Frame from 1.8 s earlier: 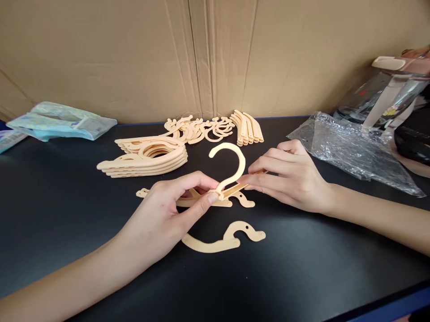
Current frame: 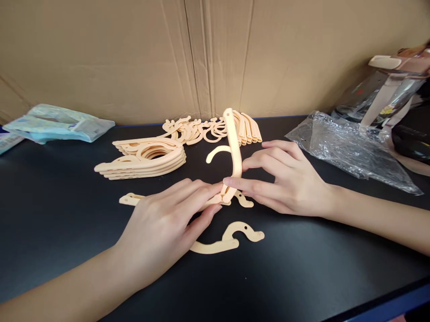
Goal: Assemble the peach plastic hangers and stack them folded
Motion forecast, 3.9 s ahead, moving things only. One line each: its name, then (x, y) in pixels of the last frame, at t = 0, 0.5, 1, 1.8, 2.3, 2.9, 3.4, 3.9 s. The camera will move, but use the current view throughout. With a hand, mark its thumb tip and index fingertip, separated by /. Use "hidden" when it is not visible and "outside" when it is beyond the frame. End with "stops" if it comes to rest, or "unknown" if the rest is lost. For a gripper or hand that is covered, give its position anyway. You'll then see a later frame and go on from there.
peach folding hanger with hook: (227, 190) (242, 180) (235, 173) (235, 175) (236, 177) stops
peach hanger extension piece: (228, 200) (228, 200) (228, 200) (197, 200) (189, 194) (197, 191) (196, 186) (201, 196)
left hand: (214, 201)/(224, 191) (213, 205)/(238, 191) (204, 191)/(211, 193) (187, 180)/(192, 193) (206, 188)/(183, 205) (196, 194)/(200, 196) (207, 186)/(201, 197) (218, 203)/(196, 208)
right hand: (246, 185)/(229, 181) (242, 192)/(240, 173) (257, 169)/(239, 165) (252, 180)/(247, 185) (249, 196)/(248, 188) (253, 191)/(251, 183) (251, 192)/(248, 184) (253, 196)/(249, 187)

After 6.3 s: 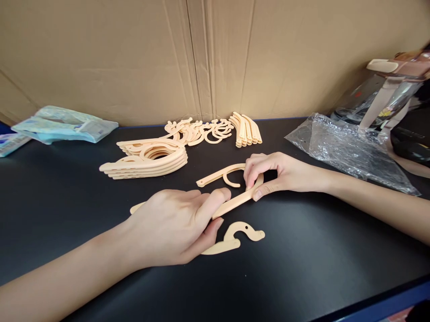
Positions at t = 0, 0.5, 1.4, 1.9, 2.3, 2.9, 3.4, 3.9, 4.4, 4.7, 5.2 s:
peach folding hanger with hook: (235, 188) (239, 188) (234, 185) (230, 181) (229, 186) (215, 197) (211, 197) (205, 192) (208, 180) (209, 177) (207, 181)
peach hanger extension piece: (171, 204) (221, 184) (223, 188) (220, 190) (218, 191) (221, 176) (216, 173) (211, 165) (209, 170) (209, 172) (207, 174)
peach hanger extension piece: (226, 242) (226, 242) (226, 242) (226, 242) (226, 242) (226, 242) (226, 242) (226, 249) (262, 209) (269, 183) (259, 185)
left hand: (209, 213)/(221, 206) (196, 211)/(231, 224) (216, 206)/(220, 191) (203, 196)/(222, 194) (205, 191)/(214, 192) (208, 191)/(216, 188) (207, 193)/(217, 192) (207, 191)/(213, 185) (215, 206)/(221, 210) (215, 202)/(219, 204) (217, 205)/(216, 202)
right hand: (251, 203)/(250, 197) (248, 183)/(241, 181) (249, 179)/(240, 177) (250, 167)/(243, 169) (252, 179)/(242, 184) (253, 239)/(223, 238) (244, 208)/(231, 199) (249, 254)/(235, 239) (249, 197)/(253, 213) (262, 165)/(259, 181) (245, 187)/(244, 184)

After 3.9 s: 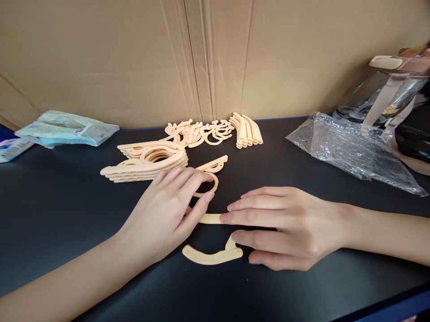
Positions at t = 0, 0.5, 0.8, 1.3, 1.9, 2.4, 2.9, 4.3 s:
peach folding hanger with hook: (206, 195) (208, 182) (209, 180) (208, 183) (208, 186) (205, 189) (202, 191) (199, 192)
peach hanger extension piece: (212, 167) (210, 173) (209, 174) (208, 177) (204, 177) (197, 176) (199, 175) (211, 174)
peach hanger extension piece: (228, 253) (264, 212) (271, 184) (260, 186) (255, 183) (257, 189) (251, 205) (253, 214)
left hand: (208, 193)/(214, 187) (216, 209)/(222, 212) (216, 205)/(220, 206) (218, 208)/(217, 205) (217, 212)/(214, 217) (212, 215)/(211, 224) (224, 221)/(216, 221) (228, 225)/(224, 239)
right hand: (251, 258)/(237, 242) (250, 199)/(255, 216) (263, 167)/(261, 183) (246, 189)/(246, 186) (248, 187)/(247, 188) (250, 196)/(256, 197) (249, 212)/(250, 214) (239, 233)/(252, 225)

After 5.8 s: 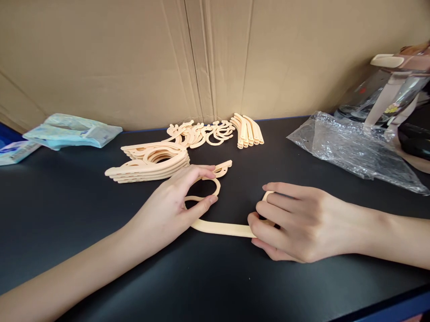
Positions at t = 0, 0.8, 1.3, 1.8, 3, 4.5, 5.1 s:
peach folding hanger with hook: (208, 202) (212, 208) (217, 199) (237, 201) (229, 208) (167, 141) (152, 149)
peach hanger extension piece: (218, 172) (218, 169) (222, 178) (224, 189) (214, 220) (141, 153) hidden
peach hanger extension piece: (266, 210) (230, 238) (240, 197) (248, 189) (216, 194) (154, 132) hidden
left hand: (218, 194)/(217, 180) (211, 185)/(220, 178) (203, 187)/(223, 179) (214, 196)/(227, 180) (233, 238)/(230, 184) (181, 166)/(164, 131) (139, 160)/(141, 132)
right hand: (254, 233)/(257, 223) (268, 286)/(257, 276) (262, 200)/(241, 204) (259, 181)/(243, 176) (247, 241)/(227, 189) (284, 187)/(242, 167) (253, 214)/(239, 197)

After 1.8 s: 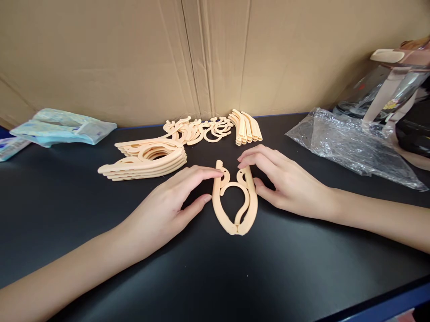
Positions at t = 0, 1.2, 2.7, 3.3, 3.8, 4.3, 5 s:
peach folding hanger with hook: (235, 199) (227, 206) (162, 137) (146, 146) (147, 149) stops
peach hanger extension piece: (221, 186) (211, 218) (134, 148) hidden hidden hidden hidden
peach hanger extension piece: (246, 186) (213, 192) (147, 126) hidden hidden hidden hidden
left hand: (211, 194)/(224, 177) (231, 235)/(228, 181) (176, 163)/(158, 126) (133, 157)/(135, 128) (136, 160)/(135, 134) (140, 159)/(139, 136) (140, 161)/(138, 137)
right hand: (257, 178)/(241, 173) (245, 239)/(225, 187) (283, 183)/(240, 164) (251, 212)/(237, 195) (249, 209)/(238, 197) stops

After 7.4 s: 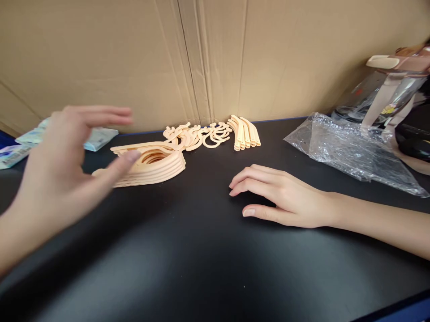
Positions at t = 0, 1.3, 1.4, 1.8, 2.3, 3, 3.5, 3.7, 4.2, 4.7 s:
peach hanger extension piece: hidden hidden hidden (210, 121) (227, 184) (223, 188) (223, 189) (218, 190) (202, 188) (206, 193)
peach hanger extension piece: hidden hidden hidden hidden hidden (185, 134) (187, 127) (206, 121) (239, 186) (214, 193)
left hand: (131, 147)/(126, 117) (210, 249)/(228, 218) (210, 249)/(228, 218) (209, 246)/(227, 217) (207, 231)/(221, 201) (206, 234)/(222, 207) (207, 232)/(222, 207) (202, 220)/(217, 210) (200, 215)/(216, 207) (199, 215)/(213, 211)
right hand: (242, 215)/(234, 199) (186, 124)/(190, 127) (187, 124)/(191, 127) (215, 114)/(220, 117) (242, 173)/(242, 173) (181, 136)/(191, 131) (185, 123)/(191, 125) (201, 117)/(200, 114) (230, 184)/(229, 183) (211, 189)/(211, 189)

